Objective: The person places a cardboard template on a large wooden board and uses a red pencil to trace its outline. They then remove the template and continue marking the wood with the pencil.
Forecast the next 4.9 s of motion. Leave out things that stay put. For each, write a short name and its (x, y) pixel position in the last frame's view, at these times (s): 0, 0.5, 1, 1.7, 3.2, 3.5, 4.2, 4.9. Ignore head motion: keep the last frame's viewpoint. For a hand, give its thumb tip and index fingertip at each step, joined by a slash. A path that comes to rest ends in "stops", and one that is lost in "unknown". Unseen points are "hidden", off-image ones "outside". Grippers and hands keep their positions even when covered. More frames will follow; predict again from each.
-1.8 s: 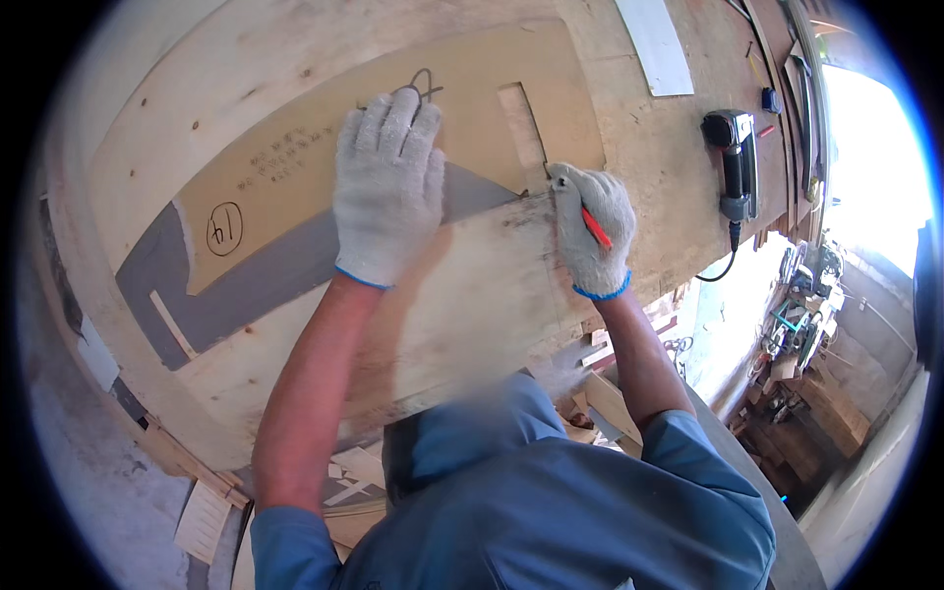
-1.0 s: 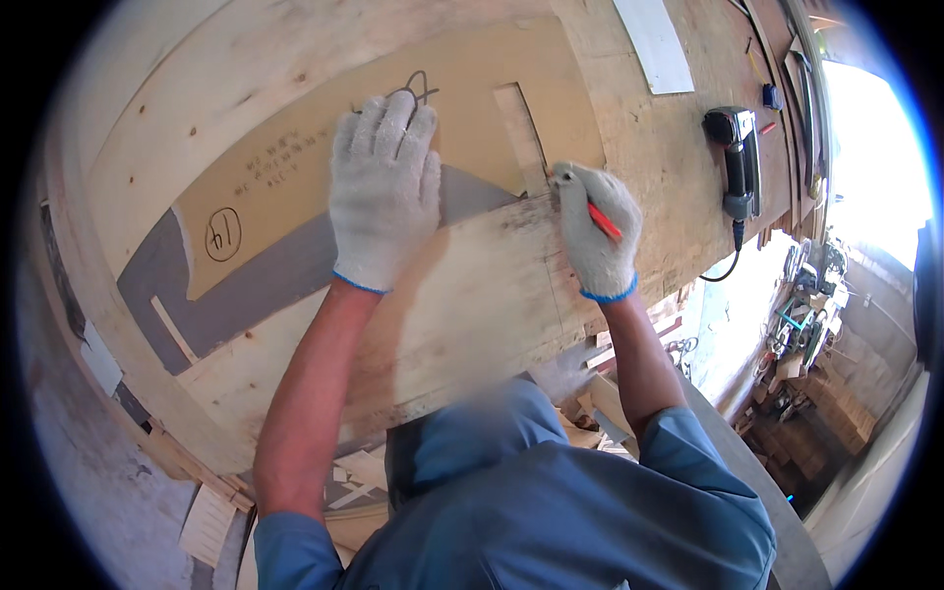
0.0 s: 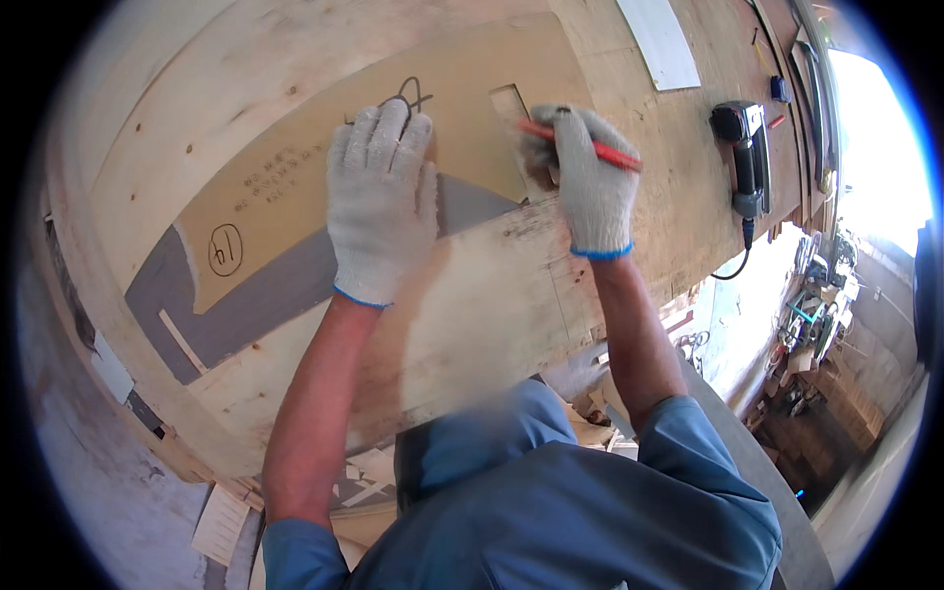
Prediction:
red pencil: (581, 145) (627, 233) (565, 261) (552, 257) (298, 371) (243, 410) (226, 422) (232, 403)
left hand: (425, 166)/(423, 121) (419, 164)/(422, 118) (425, 161)/(420, 117) (398, 190)/(420, 138) (226, 278)/(237, 245) (225, 274)/(240, 252) (220, 281)/(229, 253) (205, 284)/(221, 261)
right hand: (549, 122)/(537, 117) (631, 208)/(616, 195) (565, 214)/(560, 201) (555, 233)/(542, 211) (278, 340)/(280, 314) (226, 381)/(227, 357) (210, 395)/(213, 372) (223, 390)/(215, 373)

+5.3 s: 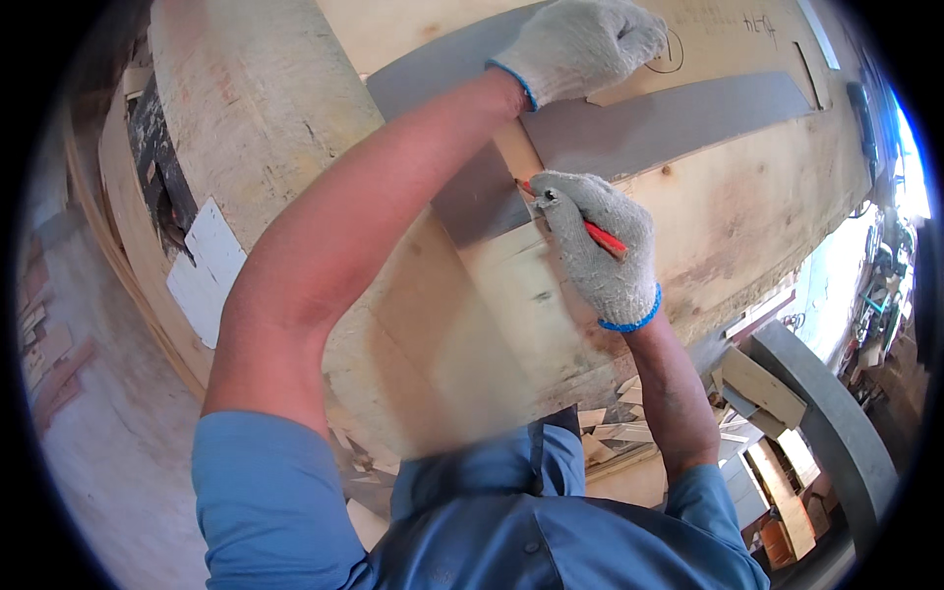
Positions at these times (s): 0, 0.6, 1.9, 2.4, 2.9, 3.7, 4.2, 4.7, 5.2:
red pencil: (584, 226) (548, 134) (619, 291) (606, 290) (565, 170) (644, 184) (769, 259) (832, 134) (819, 81)
tan and gray cardboard template: (708, 66) (708, 66) (708, 66) (708, 66) (708, 66) (708, 66) (708, 66) (679, 42) (804, 75)
left hand: (646, 61)/(650, 30) (646, 4)/(646, 16) outside/(626, 0) outside outside outside outside (409, 190)/(372, 174) (383, 191)/(361, 190)
right hand: (556, 208)/(542, 184) (505, 112)/(498, 96) (595, 255)/(586, 228) (586, 253)/(577, 227) (526, 137)/(520, 112) (626, 146)/(602, 117) (776, 244)/(760, 232) (828, 125)/(824, 118) (812, 71)/(801, 81)

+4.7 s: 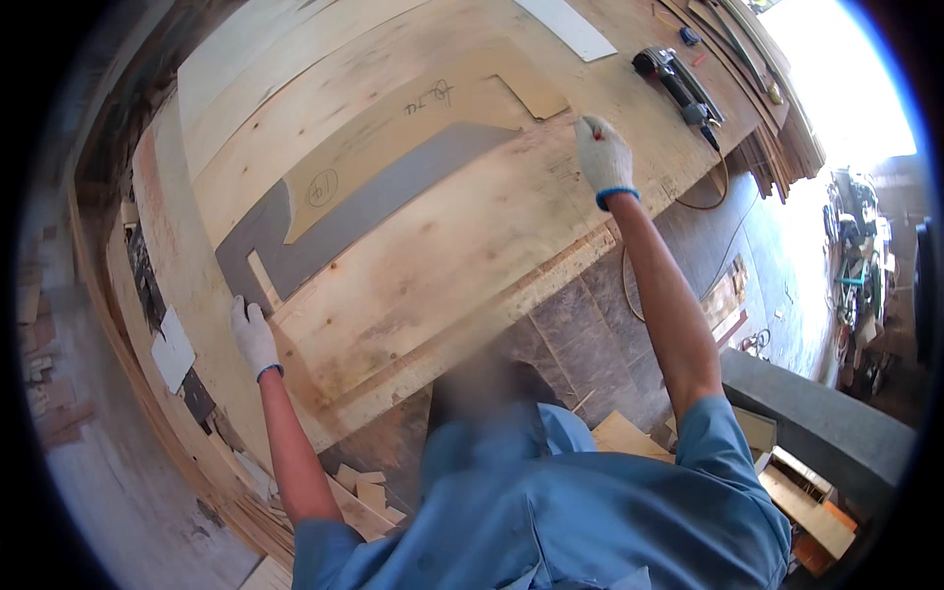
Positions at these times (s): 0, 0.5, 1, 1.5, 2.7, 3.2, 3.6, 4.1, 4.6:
red pencil: (596, 133) (578, 87) (542, 37) (568, 53) (559, 37) (550, 33) (557, 45) (539, 49) (536, 43)
tan and gray cardboard template: (372, 162) (370, 165) (342, 96) (344, 103) (335, 97) (326, 97) (322, 104) (350, 72) (352, 69)
left hand: (250, 306)/(239, 298) (236, 307)/(235, 307) (209, 233)/(210, 238) (219, 251)/(214, 253) (204, 240)/(201, 238) (206, 248)/(202, 244) (216, 269)/(211, 265) (199, 277)/(194, 280) (199, 280)/(192, 283)
right hand: (581, 128)/(584, 123) (557, 84)/(564, 101) (521, 20)/(522, 35) (558, 31)/(544, 39) (544, 15)/(535, 22) (534, 12)/(519, 18) (546, 28)/(533, 26) (534, 26)/(510, 34) (528, 22)/(506, 32)

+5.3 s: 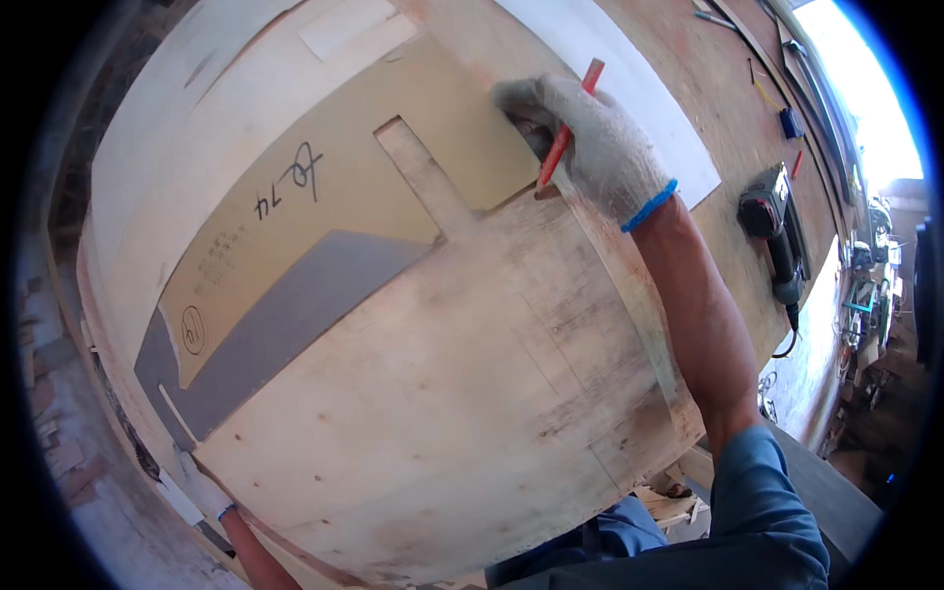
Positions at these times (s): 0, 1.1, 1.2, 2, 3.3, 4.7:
red pencil: (568, 128) (637, 345) (646, 380) (601, 159) (542, 97) (528, 65)
right hand: (549, 76)/(503, 96) (635, 282)/(584, 287) (631, 293)/(587, 291) (557, 159)/(536, 135) (497, 76)/(500, 91) (492, 73)/(496, 104)

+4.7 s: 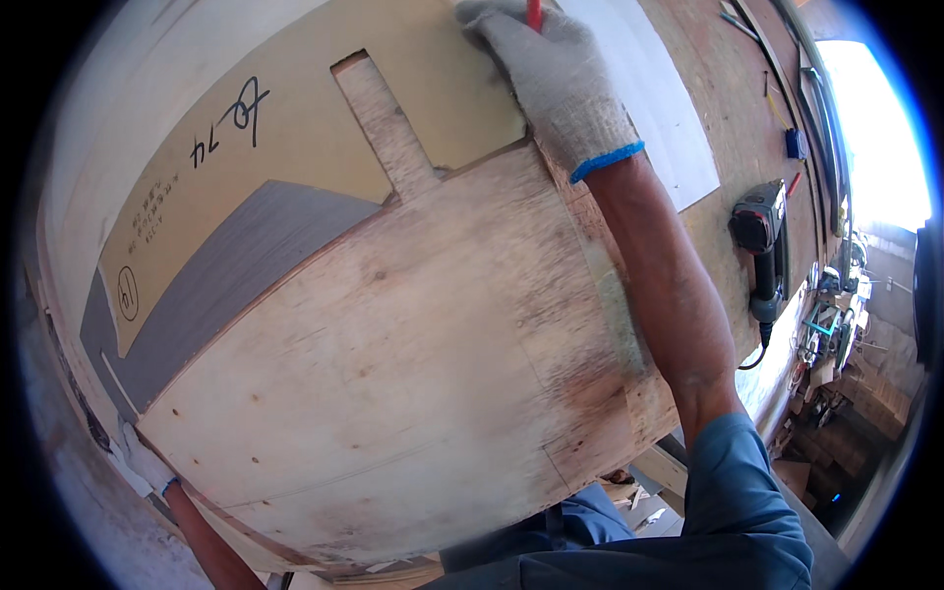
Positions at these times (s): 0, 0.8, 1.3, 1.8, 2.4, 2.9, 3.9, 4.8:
red pencil: (534, 18) (535, 89) (534, 88) (555, 51) (535, 46) (537, 16) (541, 130) hidden
tan and gray cardboard template: (180, 233) (163, 237) (162, 238) (190, 229) (197, 210) (200, 216) (230, 200) (167, 260)
left hand: (127, 428)/(123, 418) (125, 429)/(121, 421) (124, 427)/(119, 419) (129, 420)/(126, 411) (128, 418)/(126, 406) (127, 418)/(125, 408) (133, 407)/(127, 398) (137, 416)/(129, 402)
right hand: (489, 19)/(487, 55) outside/(480, 40) outside/(480, 32) outside/(482, 7) (495, 8)/(465, 24) (490, 14)/(461, 26) (535, 127)/(526, 85) (590, 77)/(593, 51)

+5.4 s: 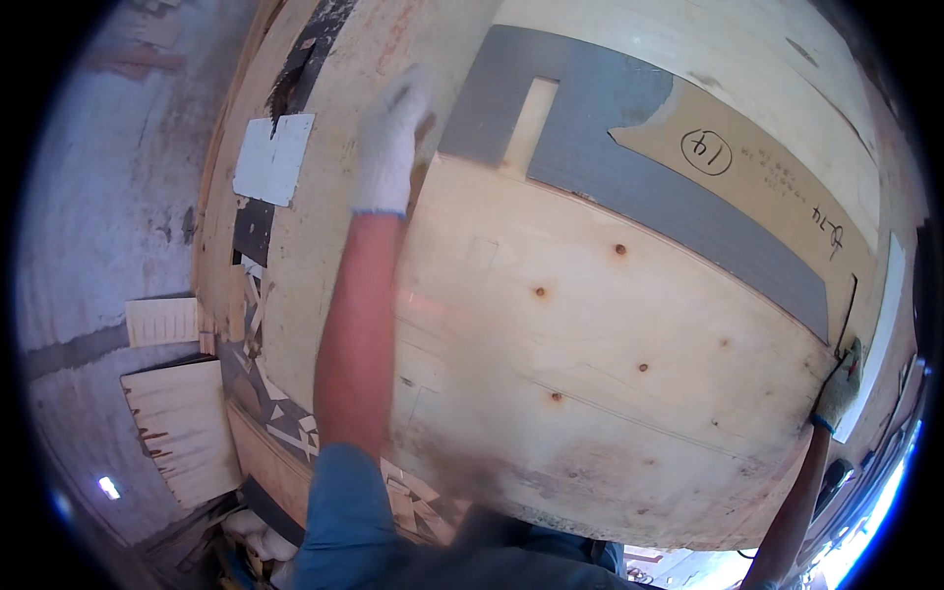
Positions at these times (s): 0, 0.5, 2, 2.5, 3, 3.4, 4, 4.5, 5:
red pencil: hidden hidden hidden (836, 353) (837, 354) (800, 256) (541, 13) (523, 20) (702, 85)
tan and gray cardboard template: (755, 195) (766, 207) (758, 197) (693, 176) (720, 194) (724, 210) stops
left hand: (422, 87)/(425, 73) (494, 16)/(497, 19) (488, 26)/(476, 17) (450, 87)/(439, 67) (622, 109)/(611, 72) (684, 152)/(669, 114) (697, 158)/(683, 118) (695, 160)/(679, 118) (679, 156)/(677, 123)
right hand: (852, 353)/(856, 341) (858, 359)/(863, 347) (854, 353)/(858, 343) (839, 347)/(847, 334) (833, 350)/(844, 334) (861, 344)/(857, 335) outside/(538, 7) outside/(527, 21) (708, 65)/(703, 85)

